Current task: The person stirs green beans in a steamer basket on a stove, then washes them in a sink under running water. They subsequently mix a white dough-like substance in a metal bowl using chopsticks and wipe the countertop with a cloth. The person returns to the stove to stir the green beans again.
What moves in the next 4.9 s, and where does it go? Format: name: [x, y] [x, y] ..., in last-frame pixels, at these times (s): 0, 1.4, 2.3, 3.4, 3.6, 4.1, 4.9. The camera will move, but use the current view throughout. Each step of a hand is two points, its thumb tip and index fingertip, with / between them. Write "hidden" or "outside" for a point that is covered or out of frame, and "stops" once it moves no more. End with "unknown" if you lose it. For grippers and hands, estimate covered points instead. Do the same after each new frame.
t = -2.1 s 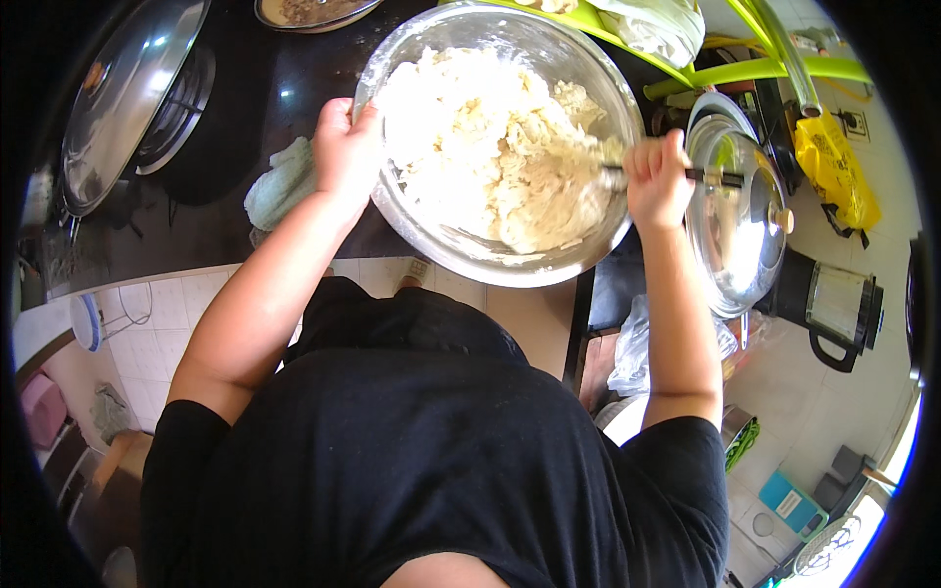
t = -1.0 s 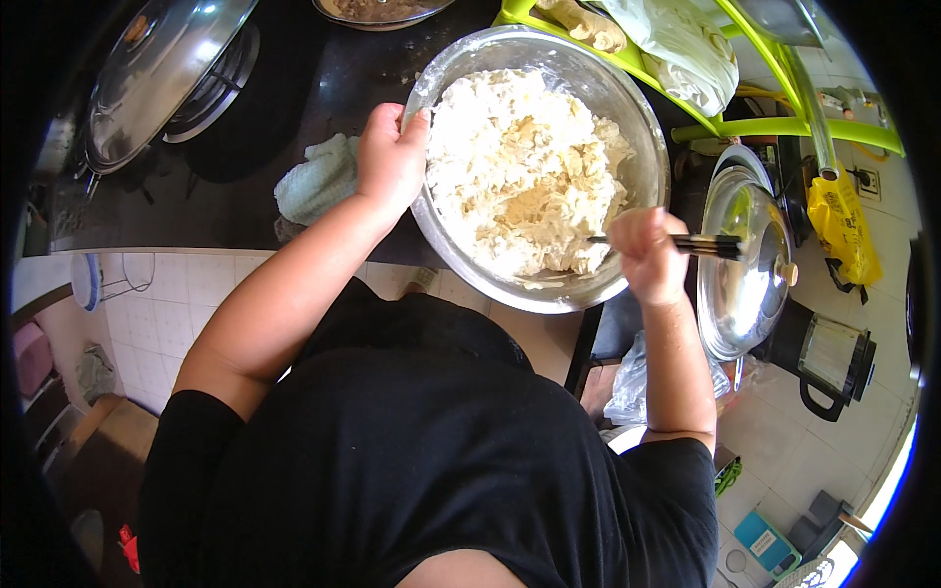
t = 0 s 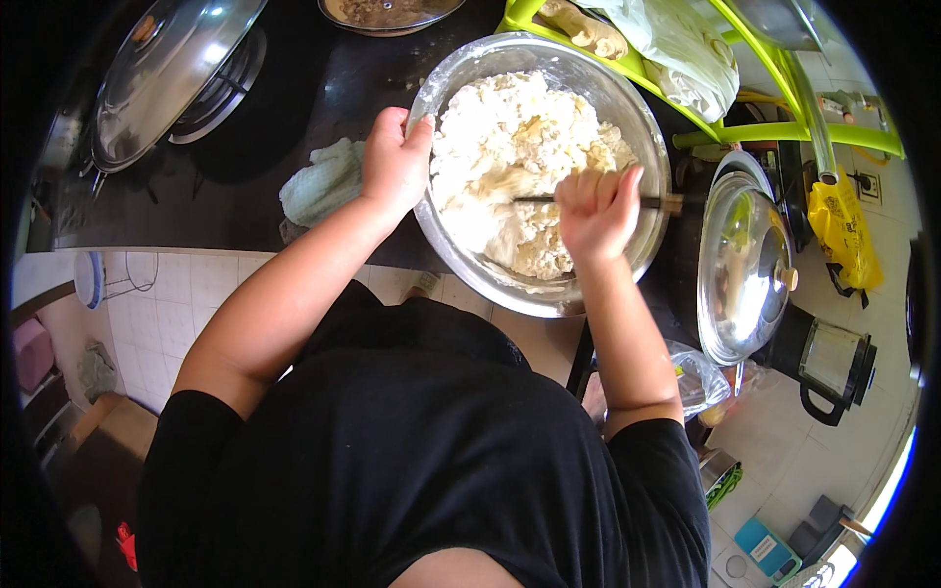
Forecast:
pair of black chopsticks: [588, 201] [660, 195] [642, 197] [596, 174] [552, 88] [674, 177] [677, 136]
right hand: [650, 167]/[614, 211] [713, 150]/[685, 205] [683, 157]/[658, 209] [600, 131]/[591, 187] [555, 45]/[554, 106] [698, 141]/[679, 180] [703, 105]/[687, 132]

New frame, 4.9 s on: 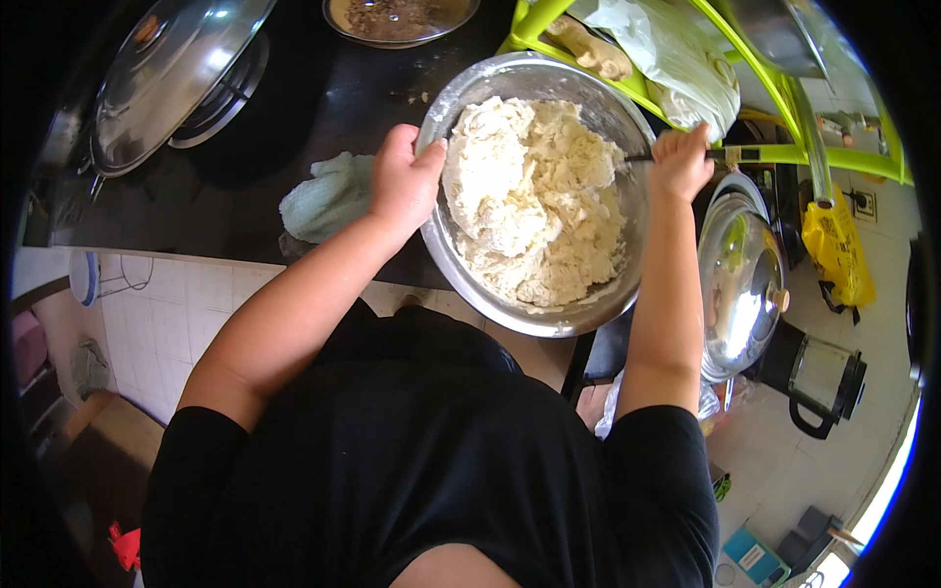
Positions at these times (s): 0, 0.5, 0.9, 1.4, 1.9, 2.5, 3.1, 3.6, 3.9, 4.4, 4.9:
pair of black chopsticks: [676, 156] [608, 230] [663, 162] [648, 273] [668, 179] [624, 216] [590, 205] [706, 289] [583, 250] [577, 232] [613, 172]
right hand: [703, 125]/[686, 151] [639, 185]/[620, 232] [682, 124]/[670, 164] [665, 237]/[643, 278] [696, 150]/[675, 188] [662, 188]/[629, 231] [595, 165]/[574, 207] [751, 274]/[709, 302] [591, 213]/[587, 257] [611, 187]/[592, 237] [628, 129]/[607, 184]

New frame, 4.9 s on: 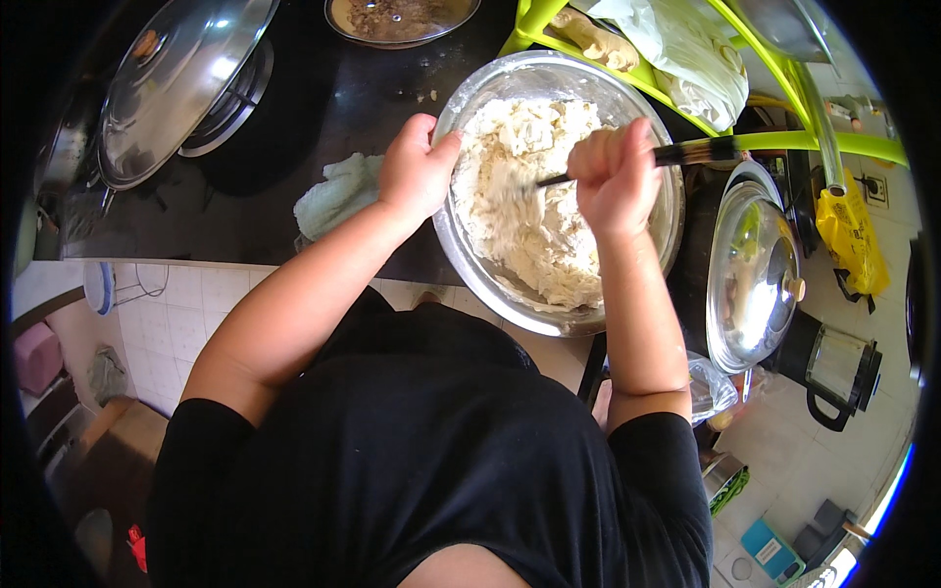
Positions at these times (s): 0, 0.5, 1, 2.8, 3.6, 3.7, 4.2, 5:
pair of black chopsticks: [625, 165] [657, 191] [723, 198] [767, 186] [680, 229] [655, 242] [646, 262] [732, 239]
right hand: [639, 121]/[619, 177] [658, 155]/[643, 194] [759, 180]/[725, 207] [827, 159]/[796, 207] [711, 202]/[679, 228] [682, 210]/[650, 243] [664, 223]/[650, 272] [774, 209]/[729, 243]

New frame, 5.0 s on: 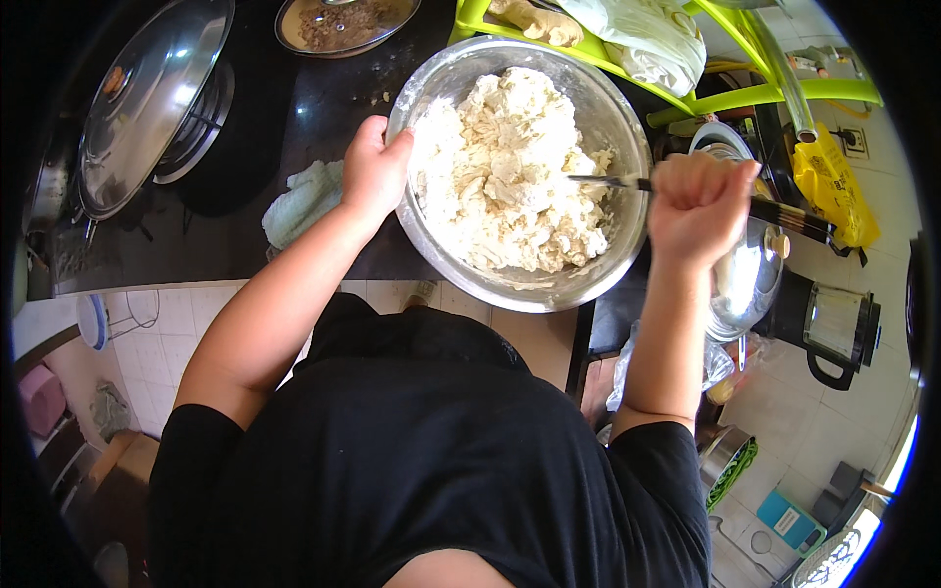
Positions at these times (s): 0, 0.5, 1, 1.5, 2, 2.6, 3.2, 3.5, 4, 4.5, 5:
pair of black chopsticks: [698, 196] [680, 149] [573, 112] [624, 188] [605, 203] [629, 168] [612, 235] [664, 226] [645, 289] [647, 299] [578, 304]
light blue cloth: [303, 204] [303, 204] [303, 204] [303, 204] [303, 204] [303, 204] [303, 204] [303, 204] [303, 204] [325, 210] [309, 214]
left hand: [411, 130]/[405, 132] [412, 130]/[406, 131] [415, 128]/[408, 132] [417, 128]/[409, 132] [416, 128]/[408, 132] [411, 127]/[405, 131] [411, 125]/[405, 130] [407, 126]/[400, 130] [410, 124]/[400, 127] [336, 192]/[325, 170] [314, 218]/[314, 180]
right hand: [739, 158]/[697, 201] [710, 118]/[683, 154] [626, 79]/[582, 117] [668, 135]/[639, 186] [635, 159]/[611, 207] [656, 129]/[627, 179] [645, 197]/[599, 244] [704, 197]/[670, 231] [679, 278]/[645, 290] [657, 278]/[648, 277] [579, 303]/[589, 297]

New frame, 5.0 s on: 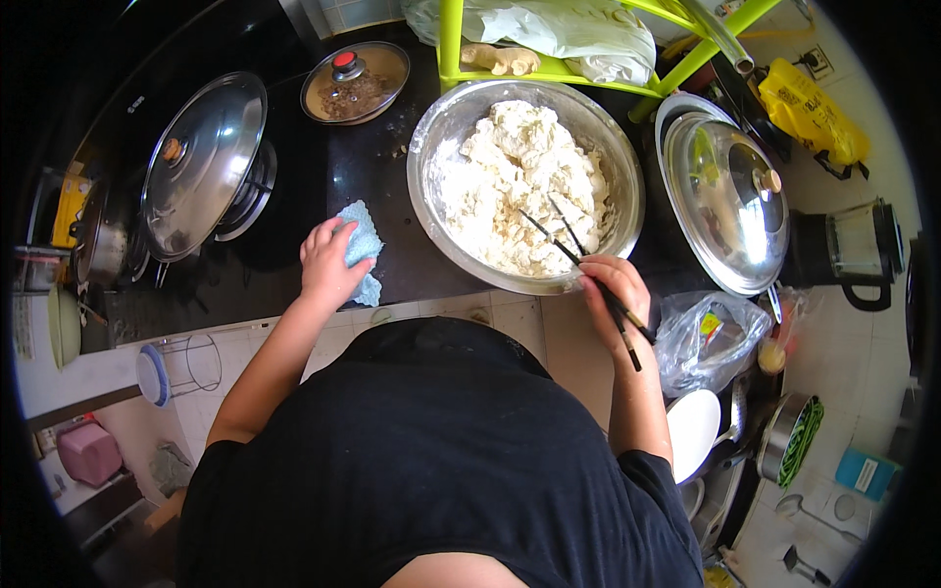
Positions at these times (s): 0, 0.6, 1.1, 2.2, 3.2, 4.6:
pair of black chopsticks: [588, 276] [570, 309] [605, 295] [613, 287] [578, 226] [602, 320]
left hand: [362, 256]/[357, 224] [496, 229]/[505, 226] [534, 251]/[542, 249] [477, 173]/[475, 170] [347, 253]/[346, 246] [416, 128]/[416, 119]
right hand: [590, 276]/[595, 266] [564, 311]/[574, 303] [648, 295]/[628, 281] [669, 312]/[650, 301] [646, 239]/[621, 229] [661, 348]/[643, 334]

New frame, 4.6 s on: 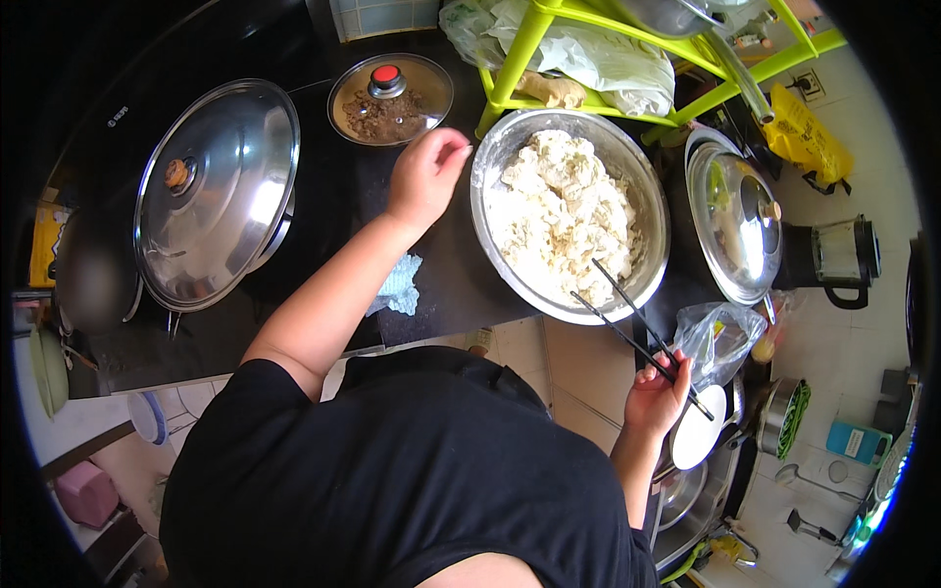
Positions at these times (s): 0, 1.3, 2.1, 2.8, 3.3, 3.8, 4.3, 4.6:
pair of black chopsticks: [644, 340] [637, 333] [600, 248] [537, 212] [472, 211] [431, 210] [447, 224] [479, 229]
light blue cloth: [397, 285] [459, 108] [437, 303] [260, 325] [215, 340] [146, 360] [172, 298] [265, 318]
left hand: [466, 157]/[465, 147] [465, 134]/[462, 111] [448, 341]/[452, 308] [282, 323]/[267, 309] [205, 336]/[195, 329] [164, 346]/[152, 337] [207, 280]/[199, 260] [311, 328]/[299, 299]
right hand: [693, 360]/[679, 350] [684, 352]/[671, 343] [662, 254]/[647, 254] [598, 198]/[580, 201] [527, 186]/[509, 192] [482, 186]/[457, 190] [504, 204]/[477, 207] [553, 219]/[531, 219]

